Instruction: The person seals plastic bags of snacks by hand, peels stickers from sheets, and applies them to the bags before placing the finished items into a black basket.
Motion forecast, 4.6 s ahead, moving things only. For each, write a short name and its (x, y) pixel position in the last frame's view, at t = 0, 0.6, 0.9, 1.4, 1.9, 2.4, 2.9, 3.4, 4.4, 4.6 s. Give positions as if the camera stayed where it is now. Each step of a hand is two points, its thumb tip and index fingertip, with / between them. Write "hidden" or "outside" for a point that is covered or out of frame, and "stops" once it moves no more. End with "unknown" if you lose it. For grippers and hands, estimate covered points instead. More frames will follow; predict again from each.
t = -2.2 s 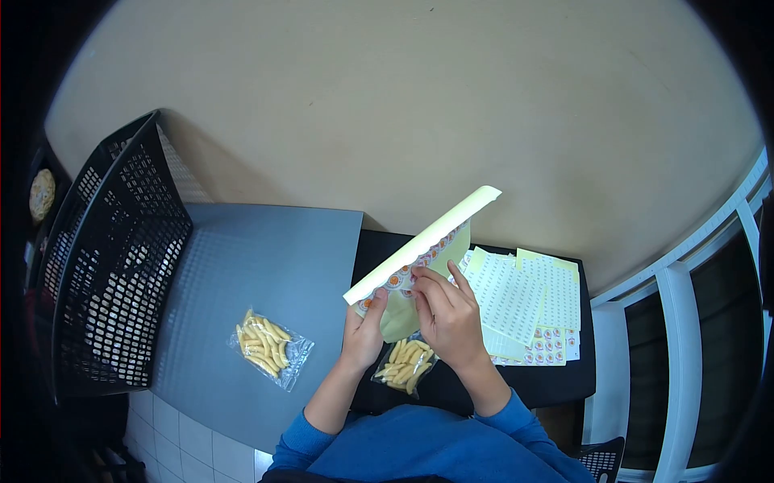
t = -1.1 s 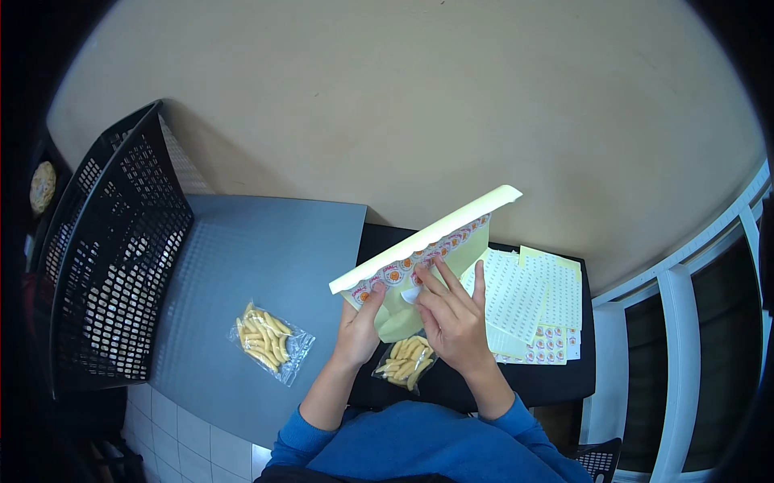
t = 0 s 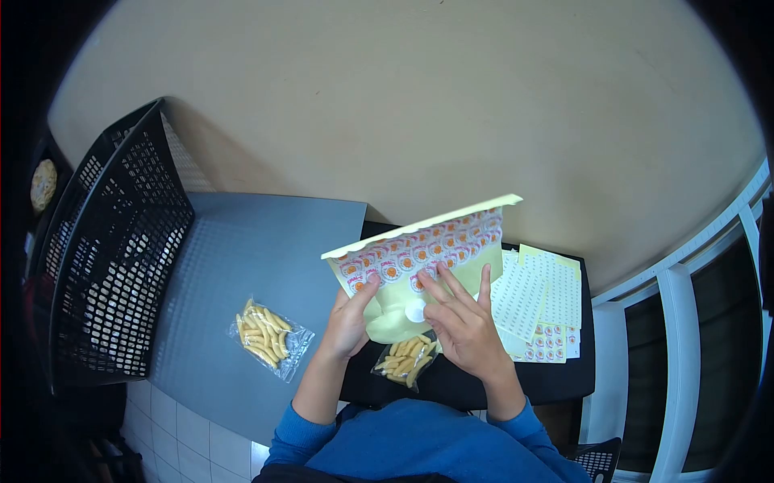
yellow sheet of round logo stickers: (422, 262) (434, 254) (440, 259) (423, 260) stops
clear bag of yellow snacks: (408, 357) (408, 357) (408, 357) (413, 349) (433, 327) (430, 320) (426, 319) (438, 310) (479, 365) (481, 377)
round logo sticker: (416, 310) (539, 251) (523, 266) (496, 266) (486, 271) (438, 319) (431, 320) (434, 317) (467, 363) (468, 374)
left hand: (371, 274)/(381, 257) (396, 287)/(394, 267) (401, 293)/(371, 267) (410, 355)/(392, 319) (429, 337)/(424, 310) (433, 343)/(430, 309) (432, 339)/(428, 308) (431, 321)/(431, 300) (464, 366)/(468, 347) (463, 362)/(467, 352)
right hand: (432, 317)/(431, 313) (483, 281)/(529, 257) (476, 286)/(516, 273) (458, 294)/(499, 268) (453, 315)/(483, 280) (451, 314)/(451, 310) (441, 319)/(445, 314) (436, 323)/(446, 308) (475, 357)/(484, 341) (466, 379)/(487, 357)

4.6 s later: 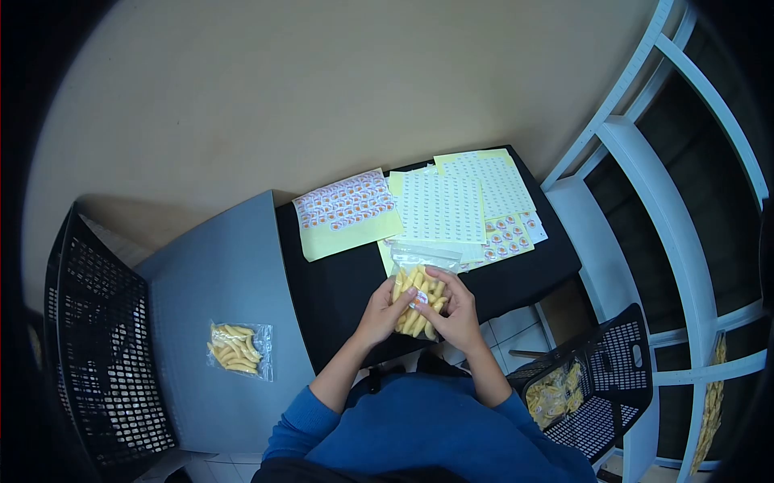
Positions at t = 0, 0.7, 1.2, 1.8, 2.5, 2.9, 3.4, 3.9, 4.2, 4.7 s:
clear bag of yellow snacks: (239, 349) (249, 343) (285, 327) (375, 284) (319, 228) (317, 228) (319, 228) (313, 223) (305, 216) (308, 203)
left hand: (411, 289)/(413, 278) (262, 351)/(219, 334) (292, 335)/(253, 310) (373, 275)/(351, 238) (337, 224)/(294, 185) (335, 222)/(288, 183) (338, 222)/(280, 174) (339, 220)/(272, 175) (336, 217)/(269, 175) (320, 213)/(261, 174)
right hand: (419, 303)/(428, 272) (584, 375)/(604, 388) (326, 324)/(314, 312) (388, 264)/(385, 253) (348, 224)/(347, 217) (345, 224)/(347, 216) (356, 216)/(356, 211) (360, 214)/(361, 212) (368, 204)/(368, 202) (368, 197)/(379, 173)

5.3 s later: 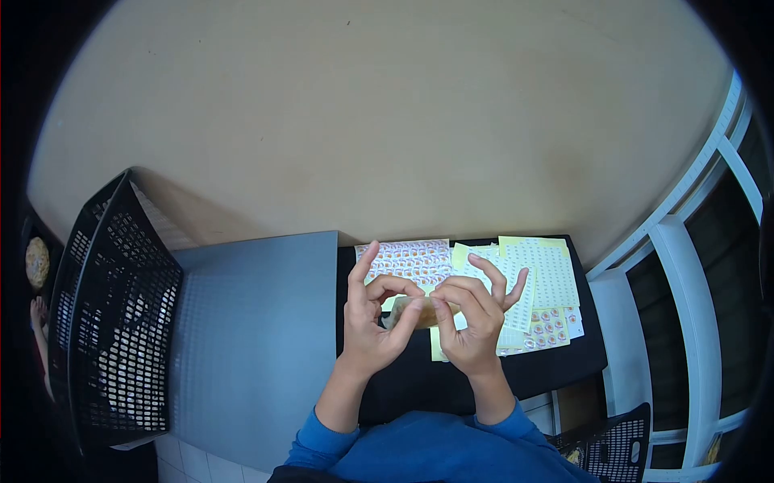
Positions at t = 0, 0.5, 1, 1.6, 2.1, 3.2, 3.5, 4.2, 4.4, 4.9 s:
yellow sheet of round logo stickers: (405, 269) (405, 269) (401, 272) (409, 261) (416, 238) (401, 250) (388, 264) (379, 263) (362, 267) (349, 270)
clear bag of yellow snacks: (422, 313) (419, 344) (402, 376) (391, 378) stops
round logo sticker: hidden hidden hidden (415, 284) (429, 270) (417, 284) (410, 283) (404, 290) (382, 286) (360, 286)
left hand: (417, 301)/(377, 246) (410, 323)/(393, 290) (389, 339)/(376, 324) (310, 274)/(366, 254) (364, 289)/(373, 254) (347, 276)/(362, 236) (336, 272)/(346, 220) (267, 300)/(326, 240) (254, 338)/(327, 251) (231, 363)/(307, 254)
right hand: (431, 297)/(435, 301) (425, 326)/(427, 328) (415, 309)/(407, 291) (457, 305)/(455, 305) (451, 273)/(442, 258) (427, 283)/(417, 261) (422, 285)/(416, 260) (417, 288)/(411, 267) (406, 286)/(395, 267) (383, 296)/(375, 279)

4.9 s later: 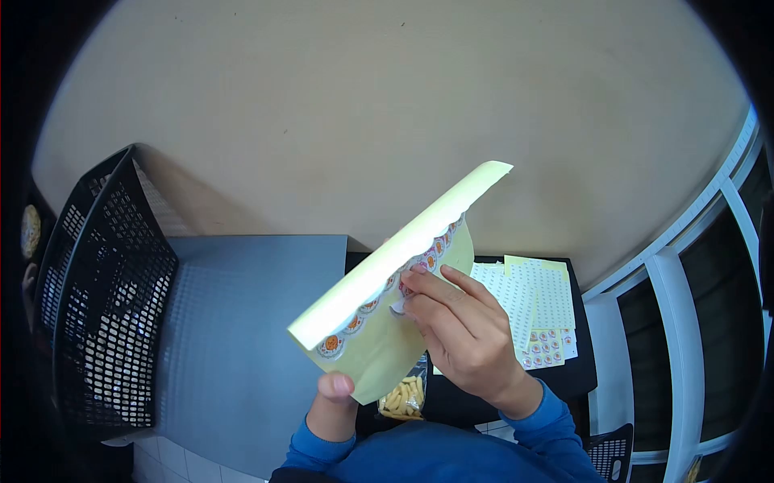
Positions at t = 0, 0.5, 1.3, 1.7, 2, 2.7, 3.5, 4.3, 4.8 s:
yellow sheet of round logo stickers: (389, 290) (393, 282) (391, 290) (391, 296) (430, 291) (398, 285) (411, 283) stops
clear bag of yellow snacks: (404, 392) (404, 392) (404, 392) (404, 392) (404, 392) (405, 386) (454, 347) (472, 376) (464, 372)
round logo sticker: (400, 307) (396, 318) (395, 331) (401, 347) (513, 257) (457, 251) (454, 332) (460, 365) (448, 362)
left hand: (251, 383)/(349, 270) (274, 405)/(357, 262) (304, 371)/(377, 248) (289, 374)/(377, 263) (311, 306)/(355, 261) (404, 401)/(369, 363) (435, 344)/(417, 300) (457, 373)/(439, 316) (450, 366)/(426, 306)
right hand: (422, 318)/(417, 301) (414, 326)/(415, 326) (412, 343)/(413, 342) (418, 351)/(420, 349) (491, 304)/(523, 274) (437, 285)/(458, 255) (466, 334)/(469, 327) (472, 361)/(480, 355) (455, 350)/(471, 327)

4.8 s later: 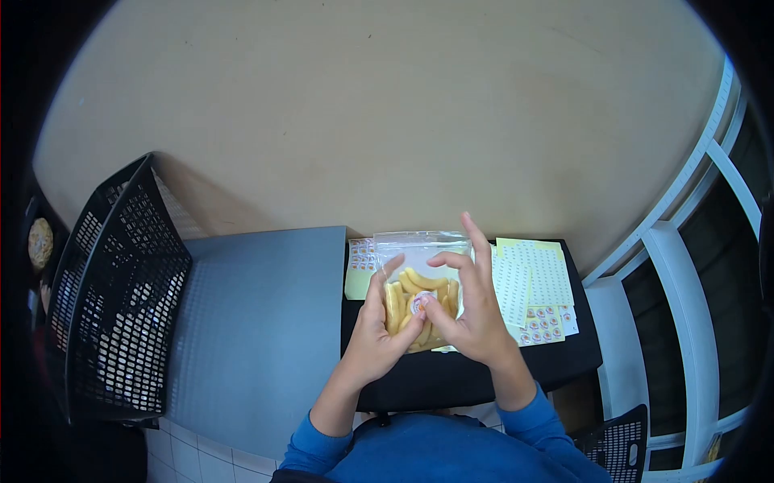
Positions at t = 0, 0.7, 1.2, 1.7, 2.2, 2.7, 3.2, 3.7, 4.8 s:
clear bag of yellow snacks: (421, 292) (406, 282) (421, 322) (403, 335) (407, 338) (421, 342) (421, 342) (421, 342) (403, 343)
yellow sheet of small white labels: (507, 281) (507, 281) (507, 281) (487, 285) (495, 285) (496, 278) (461, 266) (445, 265) (466, 274)
round logo sticker: (421, 304) (407, 293) (427, 324) (404, 332) (406, 335) hidden hidden hidden (402, 338)
small white label: hidden hidden hidden hidden hidden hidden (457, 275) (537, 266) (469, 304)
left hand: (425, 311)/(401, 259) (399, 288)/(387, 252) (427, 328)/(417, 298) (407, 339)/(379, 301) (417, 344)/(395, 308) (455, 283)/(454, 266) (457, 289)/(457, 276) (435, 275)/(433, 264) (398, 342)/(370, 314)
right hand: (427, 294)/(438, 270) (411, 299)/(415, 238) (436, 308)/(437, 286) (506, 317)/(531, 305) (535, 303)/(544, 293) (574, 296)/(572, 288) (467, 282)/(476, 259) (491, 285)/(529, 259) (458, 302)/(460, 301)

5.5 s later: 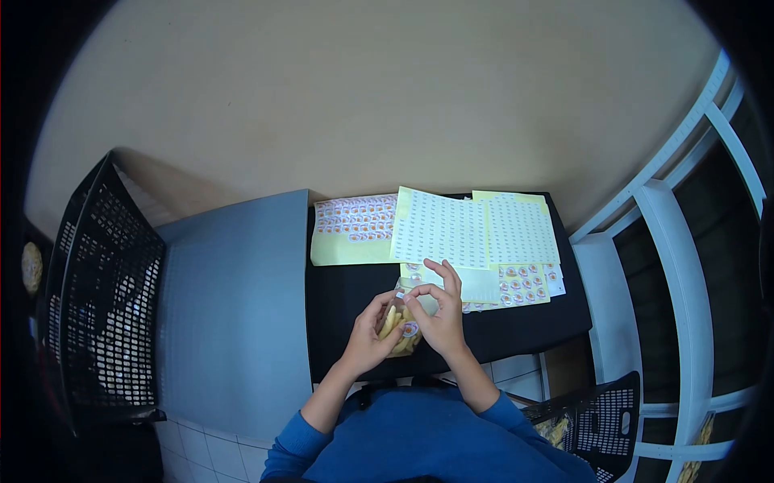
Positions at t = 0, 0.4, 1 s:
clear bag of yellow snacks: (402, 324) (437, 327) (502, 351)
small white label: (402, 296) (448, 297) (516, 335)
left hand: (403, 327)/(401, 294) (442, 332)/(442, 296) (509, 350)/(516, 337)
right hand: (409, 299)/(412, 297) (451, 300)/(457, 298) (518, 338)/(525, 340)

